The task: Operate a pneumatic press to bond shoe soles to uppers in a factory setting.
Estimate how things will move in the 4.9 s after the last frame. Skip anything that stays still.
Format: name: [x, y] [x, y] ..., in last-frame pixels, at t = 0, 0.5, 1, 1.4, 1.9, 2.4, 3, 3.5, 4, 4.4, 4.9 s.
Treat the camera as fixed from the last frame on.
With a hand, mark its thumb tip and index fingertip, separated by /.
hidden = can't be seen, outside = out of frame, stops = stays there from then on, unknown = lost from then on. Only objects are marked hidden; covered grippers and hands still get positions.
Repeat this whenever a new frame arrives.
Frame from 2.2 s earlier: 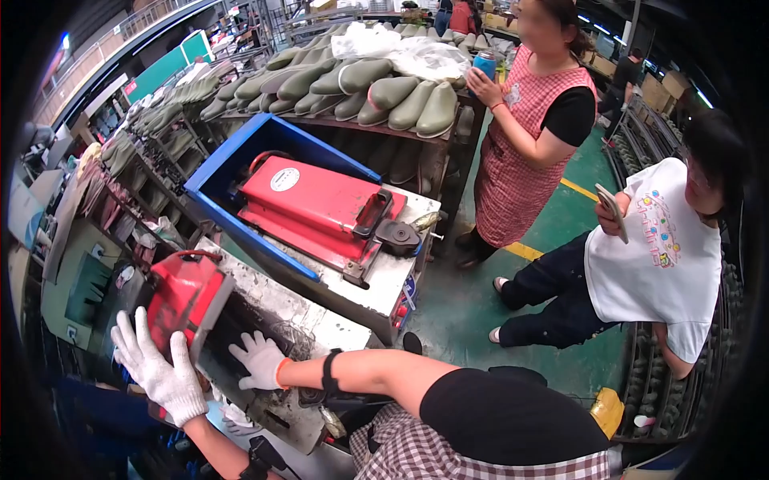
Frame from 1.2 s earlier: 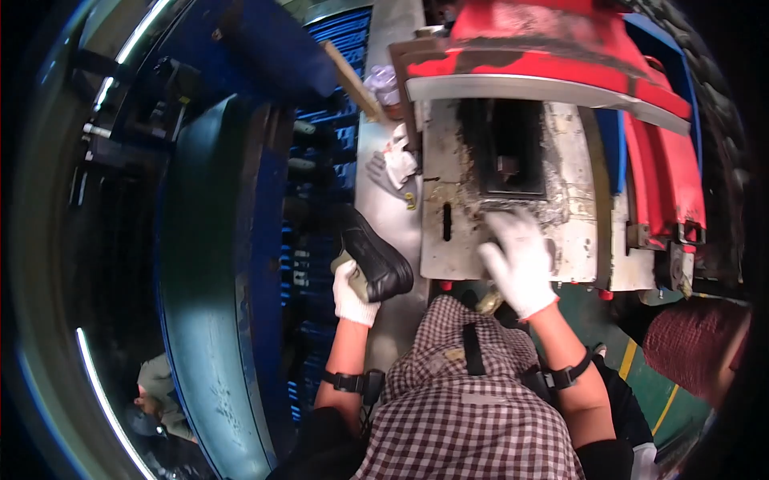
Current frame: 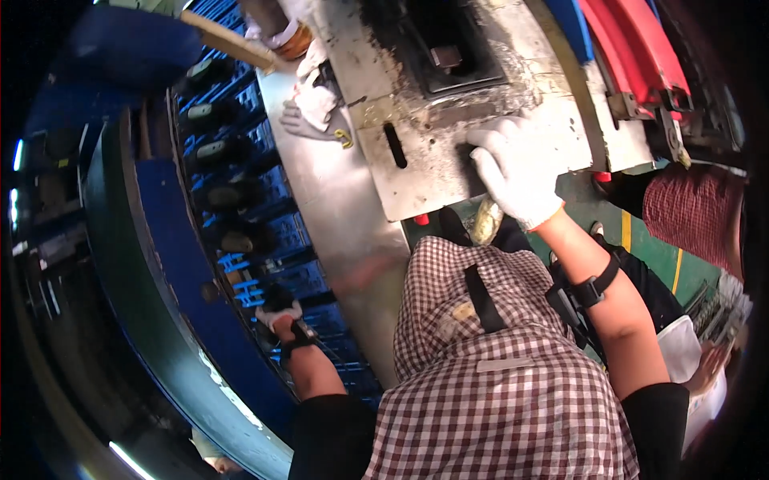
red press lid with black handle: outside outside outside outside outside [448, 5] [459, 10] stops
red press lid with black handle: [637, 48] [637, 48] [637, 48] [637, 48] [637, 48] [637, 48] [637, 48] [637, 48] [637, 48] [655, 19] hidden
metal latch with brass lever: [490, 198] [490, 198] [490, 198] [490, 198] [490, 198] [514, 168] [516, 157] stops
metal latch with brass lever: [673, 138] [673, 138] [673, 138] [673, 138] [673, 138] [673, 138] [673, 138] [673, 138] [664, 144] [681, 147] [683, 153]
black shoe on green last: [279, 300] [351, 256] [453, 20] [433, 16] hidden hidden hidden hidden hidden hidden hidden
left hand: [271, 295]/[269, 284] [332, 293]/[353, 241] [190, 102]/[94, 77] unknown
right hand: [483, 151]/[477, 142] [448, 211]/[434, 173] [440, 47]/outside [426, 57]/[434, 12] [521, 226]/[516, 214] [498, 218]/[491, 220] [611, 218]/[609, 197] [672, 195]/[675, 181] [676, 165]/[675, 167] [677, 156]/[679, 144] [653, 61]/[657, 54]

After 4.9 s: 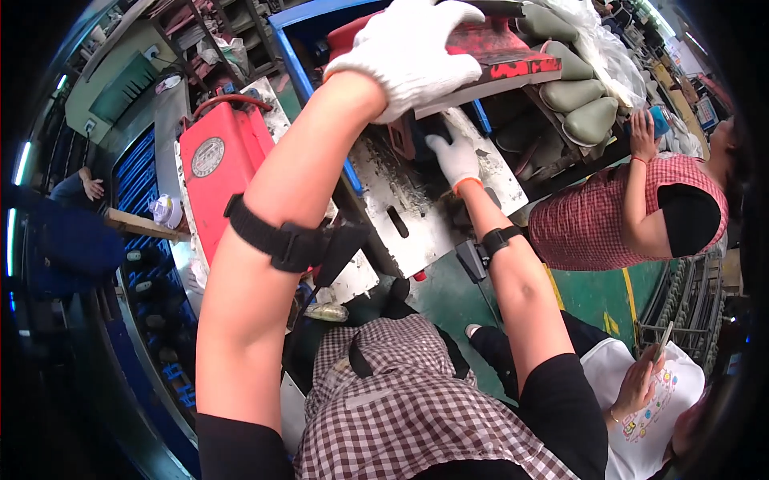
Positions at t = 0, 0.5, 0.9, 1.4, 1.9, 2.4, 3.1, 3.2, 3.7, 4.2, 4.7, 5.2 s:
red press lid with black handle: [481, 54] [425, 47] [425, 47] [425, 47] [425, 47] [425, 47] [425, 47] [425, 47] [425, 47] [425, 47] [465, 58] [416, 95]
black shoe on green last: [430, 138] [399, 205] [215, 338] [202, 393] [177, 376] [177, 376] [177, 376] [177, 376] hidden hidden hidden hidden
black shoe on green last: hidden hidden hidden hidden [231, 440] [232, 416] [247, 431] [238, 424] [255, 265] [428, 139] [415, 144] hidden
left hand: [465, 63]/[465, 15] [347, 237]/[340, 214] [259, 355]/[264, 317] [207, 379]/[213, 377] [212, 415]/[218, 418] [223, 430]/[227, 427] [233, 440]/[240, 426] [231, 438]/[240, 418] [286, 347]/[283, 306] [337, 98]/[289, 41] [461, 19]/outside [462, 161]/[471, 132]
right hand: [428, 139]/[441, 124] [440, 210]/[421, 207] [326, 345]/[311, 304] [315, 317]/[300, 306] [303, 348]/[289, 344] [208, 404]/[214, 375] [213, 416]/[211, 410] [216, 385]/[215, 382] [303, 333]/[298, 262] [421, 148]/[436, 114] [408, 144]/[422, 116] [492, 241]/[485, 243]

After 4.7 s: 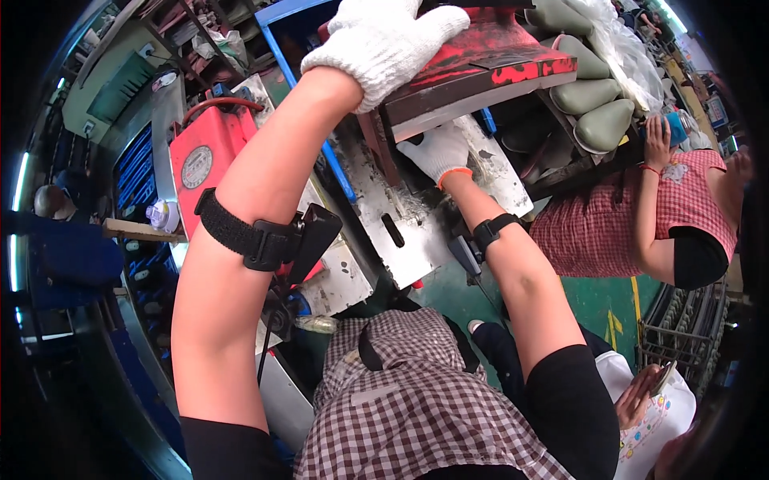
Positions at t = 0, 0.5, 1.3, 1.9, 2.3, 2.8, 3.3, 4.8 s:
red press lid with black handle: [469, 54] [415, 95] [404, 111] [393, 122] stops
metal latch with brass lever: [306, 322] [306, 322] [306, 322] [278, 316] [283, 317] [286, 320] [282, 320] [266, 327]
left hand: [458, 16]/outside [461, 175]/[472, 143] [438, 207]/[458, 190] [261, 290]/[255, 279] [290, 277]/[274, 274] [297, 275]/[282, 267] [296, 277]/[283, 270] [297, 454]/[292, 431]
right hand: [408, 146]/[424, 114] [494, 249]/[487, 250] [526, 225]/[516, 226] [314, 317]/[322, 296] [304, 320]/[312, 300] [311, 316]/[319, 298] stops

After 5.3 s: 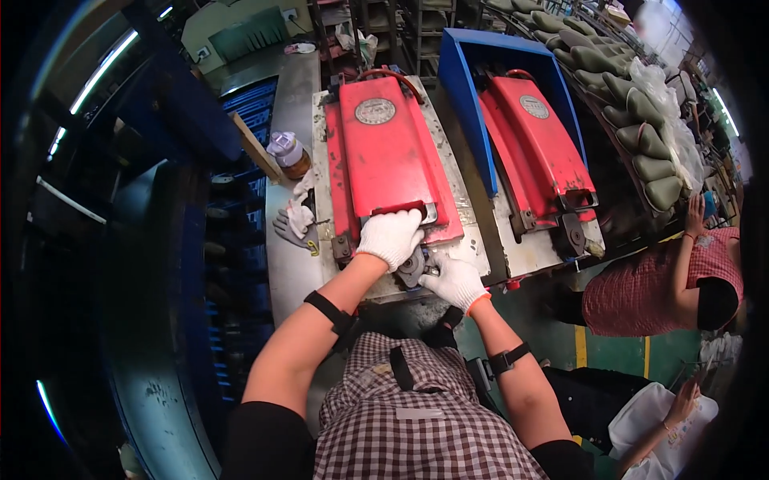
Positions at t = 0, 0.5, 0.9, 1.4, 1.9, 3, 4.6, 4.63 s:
red press lid with black handle: [387, 162] [387, 162] [387, 162] [388, 155] [410, 102] [389, 97] stops
left hand: [425, 234]/[412, 223] [428, 233]/[406, 232] [428, 230]/[405, 228] [423, 218]/[402, 214] [400, 123]/[391, 68] [269, 313]/[277, 297] [351, 330]/[347, 337] [346, 330]/[342, 337]
right hand: [421, 281]/[434, 268] [411, 281]/[424, 270] [402, 290]/[404, 304] [387, 303]/[390, 313] [374, 198]/[395, 164] [368, 279]/[369, 258] [390, 275]/[392, 253] [389, 274]/[392, 252]

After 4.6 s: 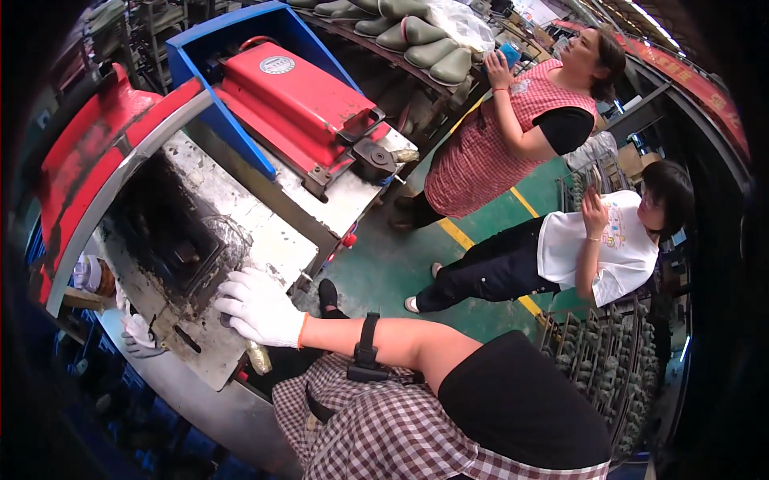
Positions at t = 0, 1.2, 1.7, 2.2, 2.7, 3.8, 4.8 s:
red press lid with black handle: [99, 166] [99, 166] [99, 166] [111, 172] [149, 204] [165, 212] [165, 212]
red press lid with black handle: [298, 102] [298, 102] [298, 102] [298, 102] [298, 102] [298, 102] [334, 47]
black shoe on green last: hidden [176, 362] [180, 251] [164, 247] hidden hidden hidden
left hand: [256, 391]/[260, 397] [194, 423]/[200, 386] [137, 355]/[122, 320] [79, 107]/[79, 99] [182, 215]/[170, 238] [211, 247]/[205, 246] [356, 86]/[361, 74]
right hand: [235, 324]/[220, 304] [233, 398]/[189, 347] [209, 270]/[201, 226] [164, 260]/[158, 217] [265, 276]/[266, 271] [360, 172]/[357, 165] [332, 149]/[332, 122]

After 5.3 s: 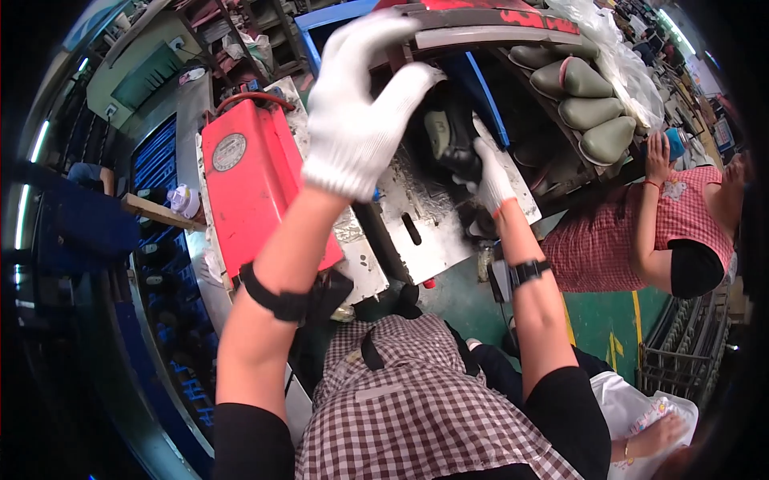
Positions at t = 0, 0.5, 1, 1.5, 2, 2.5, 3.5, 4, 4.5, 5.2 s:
red press lid with black handle: [481, 18] [395, 47] [395, 47] [395, 47] [395, 47] [395, 47] [395, 47] [395, 47] [479, 30] [424, 119]
black shoe on green last: [451, 134] [293, 251] [222, 375] [205, 384] [201, 377] [201, 377] hidden hidden hidden hidden
black shoe on green last: hidden hidden hidden hidden hidden [251, 435] [426, 168] [430, 133] [438, 144] hidden
left hand: [416, 78]/[398, 35] [306, 299]/[305, 264] [227, 376]/[228, 367] [206, 382]/[203, 391] [235, 441]/[251, 443] [251, 439]/[252, 433] [279, 248]/[245, 187] [351, 14]/outside [475, 11]/outside [455, 210]/[471, 192]
right hand: [474, 141]/[460, 149] [355, 294]/[340, 254] [310, 302]/[296, 286] [333, 288]/[318, 278] [339, 283]/[324, 272] [340, 279]/[326, 269] [432, 200]/[449, 157] [420, 153]/[432, 118] [486, 176]/[499, 157] [515, 257]/[501, 260]

